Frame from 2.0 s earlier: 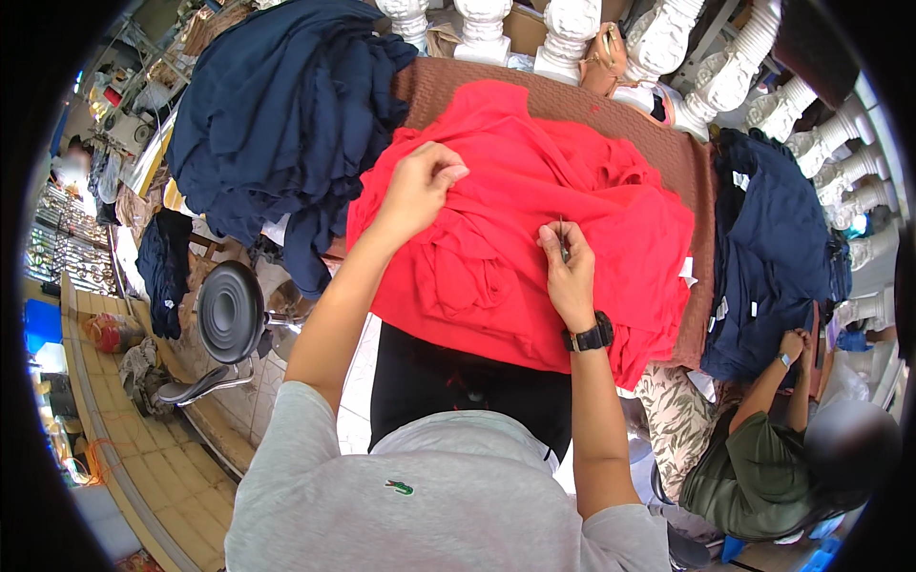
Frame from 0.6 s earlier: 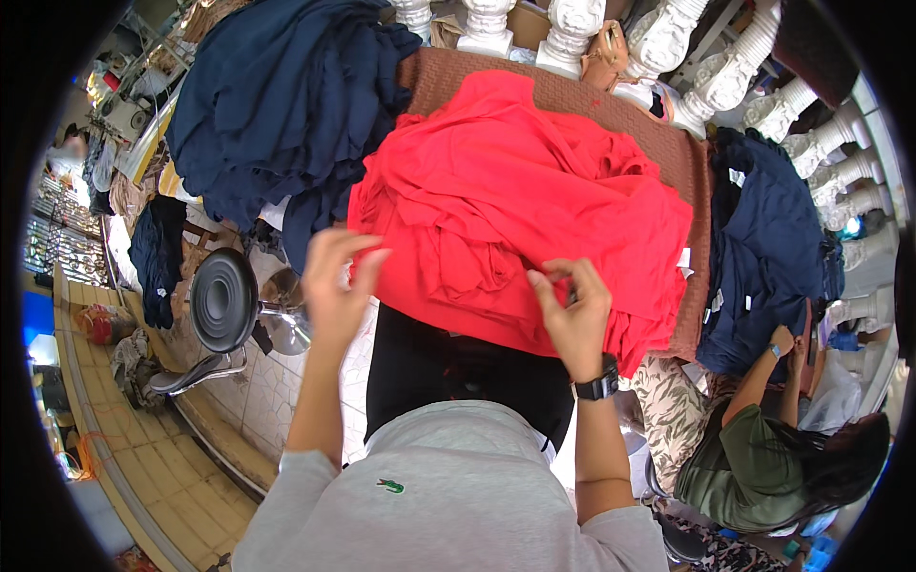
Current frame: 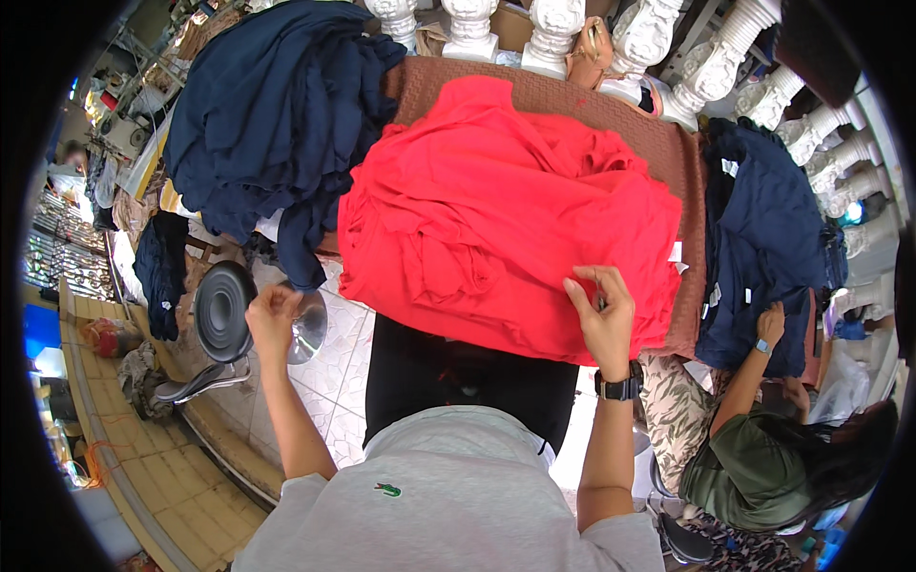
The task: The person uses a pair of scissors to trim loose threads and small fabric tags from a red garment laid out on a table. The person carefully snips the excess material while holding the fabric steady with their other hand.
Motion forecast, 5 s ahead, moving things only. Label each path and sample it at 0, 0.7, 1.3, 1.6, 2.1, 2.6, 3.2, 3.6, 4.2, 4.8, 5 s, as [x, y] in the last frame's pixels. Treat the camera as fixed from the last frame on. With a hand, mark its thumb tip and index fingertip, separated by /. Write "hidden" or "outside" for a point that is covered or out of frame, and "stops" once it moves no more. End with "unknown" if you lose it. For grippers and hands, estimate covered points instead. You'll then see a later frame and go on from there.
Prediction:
red t-shirt: [515, 207] [530, 198] [582, 100] [549, 185] [522, 219] [532, 212] [549, 225] [533, 227] [519, 226] stops
black thread snips: [600, 299] [624, 312] [892, 215] [734, 128] [531, 235] [557, 165] [642, 166] [636, 278] [578, 282] [585, 287] [585, 289]
left hand: [298, 297]/[293, 296] [386, 200]/[368, 201] outside [415, 29]/[405, 24] [426, 215]/[427, 194] [420, 159]/[408, 149] [594, 181]/[609, 135] [462, 176]/[518, 172] [520, 261]/[530, 234] [536, 257]/[526, 250] [536, 253]/[532, 253]
right hand: [570, 285]/[580, 273] [606, 304]/[621, 293] unknown

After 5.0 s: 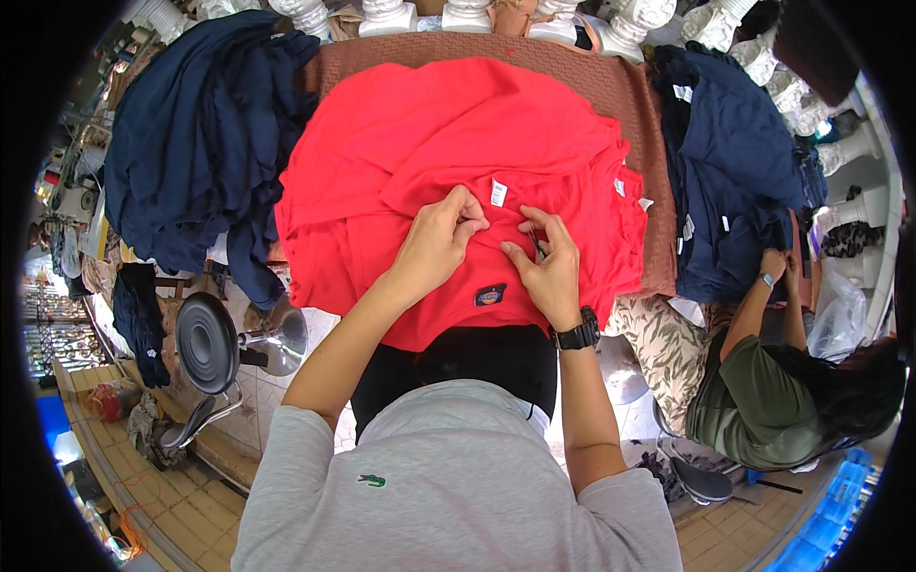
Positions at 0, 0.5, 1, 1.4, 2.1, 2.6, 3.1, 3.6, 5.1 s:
black thread snips: [540, 246] [521, 238] [504, 233] [499, 235] [522, 240] [525, 243] [501, 250] [481, 240] [552, 222]
left hand: [479, 218]/[474, 220] [477, 220]/[468, 222] [470, 216]/[469, 219] [478, 217]/[473, 223] [467, 231]/[463, 224] [465, 230]/[459, 228] [447, 223]/[447, 226] [452, 226]/[449, 228] [459, 189]/[460, 187]
right hand: [507, 246]/[523, 210] [501, 244]/[520, 218] [497, 234]/[507, 227] [494, 235]/[502, 228] [493, 241]/[509, 224] [496, 246]/[511, 227] [485, 244]/[499, 235] [477, 239]/[486, 237] [520, 198]/[523, 206]

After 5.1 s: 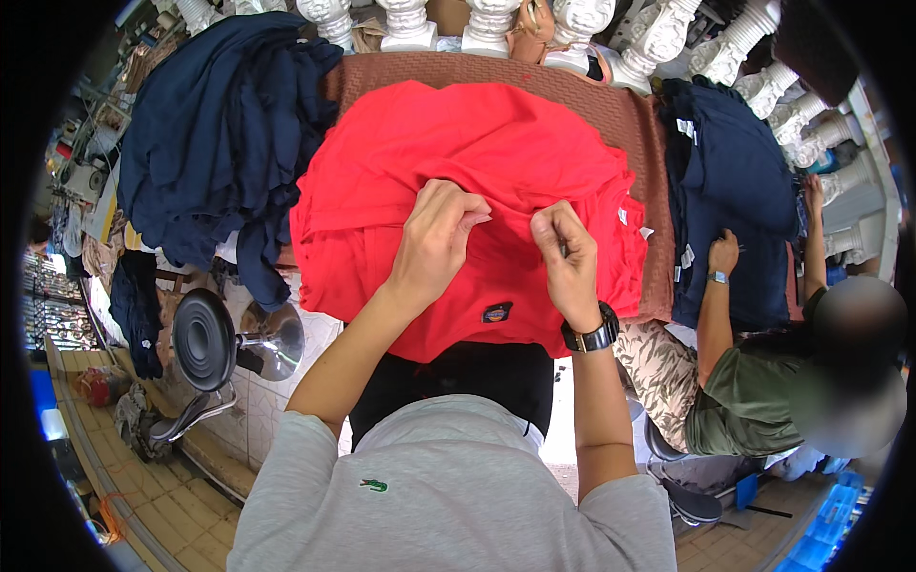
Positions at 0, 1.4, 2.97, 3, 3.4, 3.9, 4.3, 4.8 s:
red t-shirt: [467, 207] [471, 206] [476, 213] [475, 213] [468, 215] [463, 217] [436, 211] [432, 214]
black thread snips: [560, 246] [522, 274] [543, 279] [535, 271] [551, 253] [557, 287] [524, 209] [579, 215]
left hand: [475, 209]/[476, 208] [515, 234]/[518, 236] [478, 250]/[480, 228] [477, 221]/[475, 198] [425, 137]/[418, 142] [384, 176]/[385, 169] [448, 192]/[443, 150] [386, 192]/[389, 157]
right hand: [531, 221]/[533, 229] [540, 255]/[505, 280] [516, 265]/[535, 246] [505, 267]/[524, 244] [532, 243]/[540, 232] [526, 265]/[544, 252] [490, 193]/[500, 176] [531, 208]/[567, 159]

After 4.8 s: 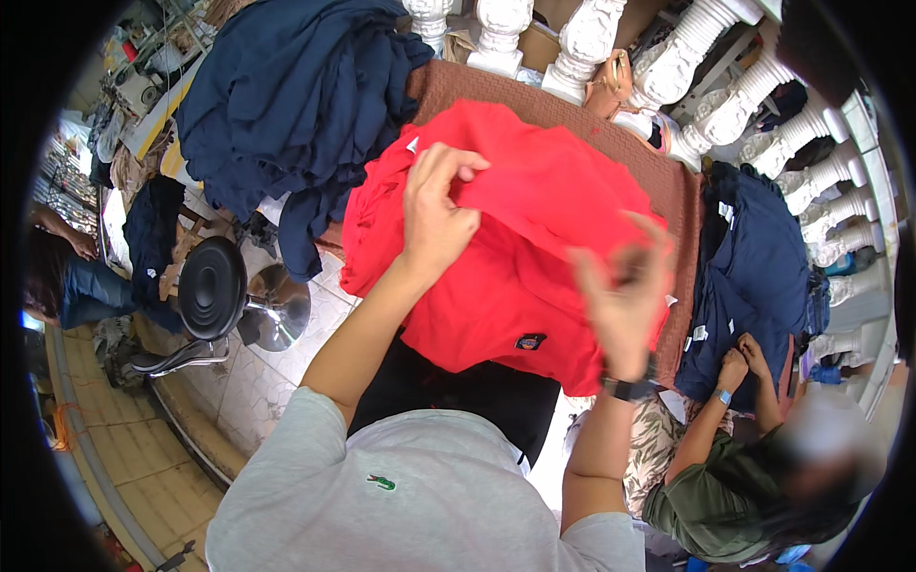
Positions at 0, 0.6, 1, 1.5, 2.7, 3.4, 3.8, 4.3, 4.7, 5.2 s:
red t-shirt: [501, 236] [513, 243] [509, 243] [513, 243] [521, 244] [523, 243] [518, 243] [508, 245] [510, 247] [513, 252]
black thread snips: [630, 272] [624, 320] [541, 285] [546, 288] [521, 264] [524, 257] [573, 267] [521, 299] [555, 302] [626, 289]
left hand: [461, 203]/[476, 172] [416, 258]/[431, 240] [495, 267]/[479, 253] [490, 251]/[477, 252] [491, 238]/[492, 245] [494, 240]/[497, 247] [445, 289]/[444, 280] [470, 270]/[470, 238] [446, 278]/[459, 248] [427, 230]/[427, 230]
right hand: [591, 255]/[632, 220] [592, 322]/[607, 293] [509, 282]/[524, 271] [520, 274]/[532, 268] [513, 263]/[518, 262] [515, 253]/[521, 251] [551, 255]/[564, 252] [485, 292]/[508, 280] [549, 310]/[555, 284] [605, 269]/[614, 263]

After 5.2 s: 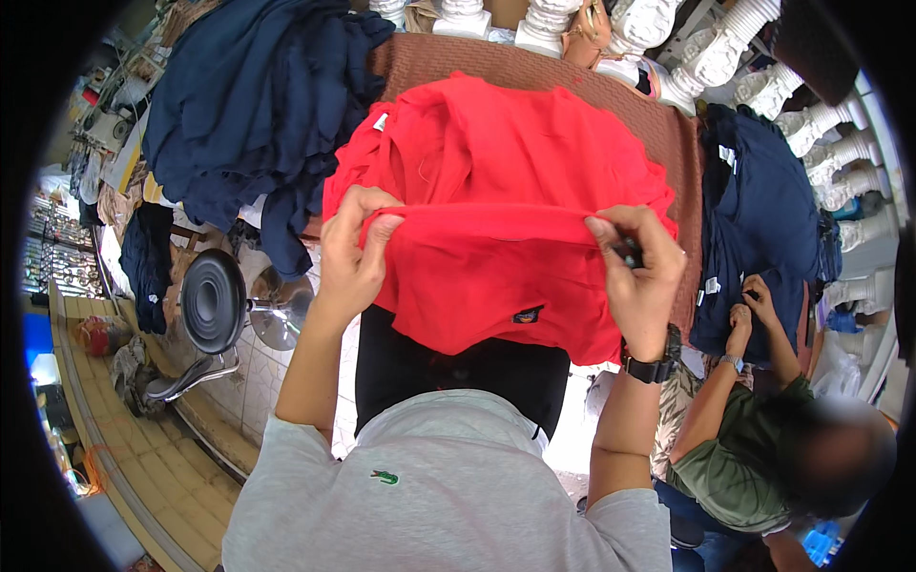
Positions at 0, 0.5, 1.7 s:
black thread snips: [624, 249] [545, 214] [502, 225]
left hand: [398, 211]/[398, 211] [396, 195]/[397, 177] [445, 211]/[447, 210]
right hand: [599, 229]/[608, 222] [510, 201]/[519, 194] [481, 233]/[485, 223]

